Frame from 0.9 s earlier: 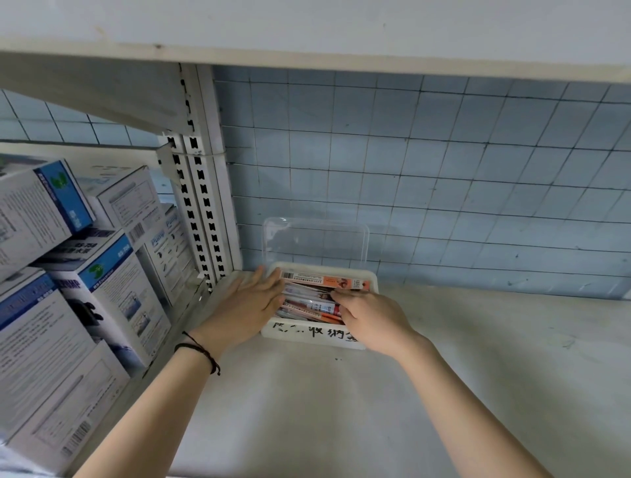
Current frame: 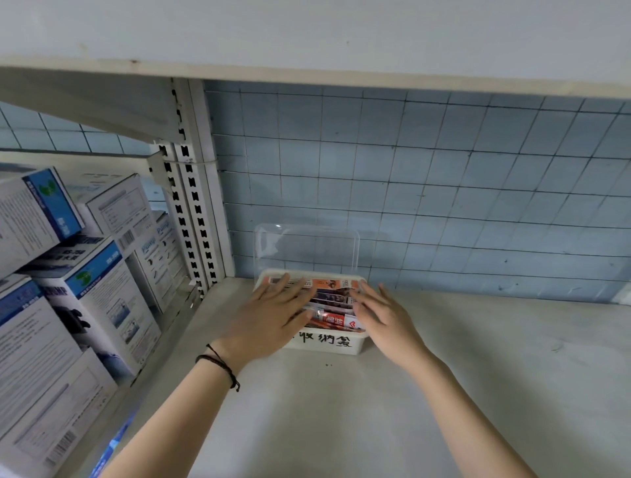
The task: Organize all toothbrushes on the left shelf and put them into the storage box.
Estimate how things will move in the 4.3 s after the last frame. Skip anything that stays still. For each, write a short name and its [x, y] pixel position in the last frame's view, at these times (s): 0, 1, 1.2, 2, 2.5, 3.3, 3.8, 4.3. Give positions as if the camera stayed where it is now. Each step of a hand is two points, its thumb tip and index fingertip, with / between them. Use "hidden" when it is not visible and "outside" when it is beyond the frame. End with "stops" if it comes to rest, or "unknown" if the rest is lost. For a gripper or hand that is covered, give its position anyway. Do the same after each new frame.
left hand: [312, 310]/[316, 281] [246, 248]/[269, 264] [246, 250]/[269, 257] [253, 271]/[256, 272] [268, 269]/[270, 286] [273, 278]/[273, 291] [271, 282]/[270, 283] [309, 307]/[293, 275]
right hand: [356, 301]/[349, 287] [363, 262]/[347, 276] [375, 259]/[357, 262] [376, 279]/[372, 276] [354, 283]/[355, 294] [349, 280]/[349, 293] [351, 279]/[350, 288] [336, 286]/[355, 272]

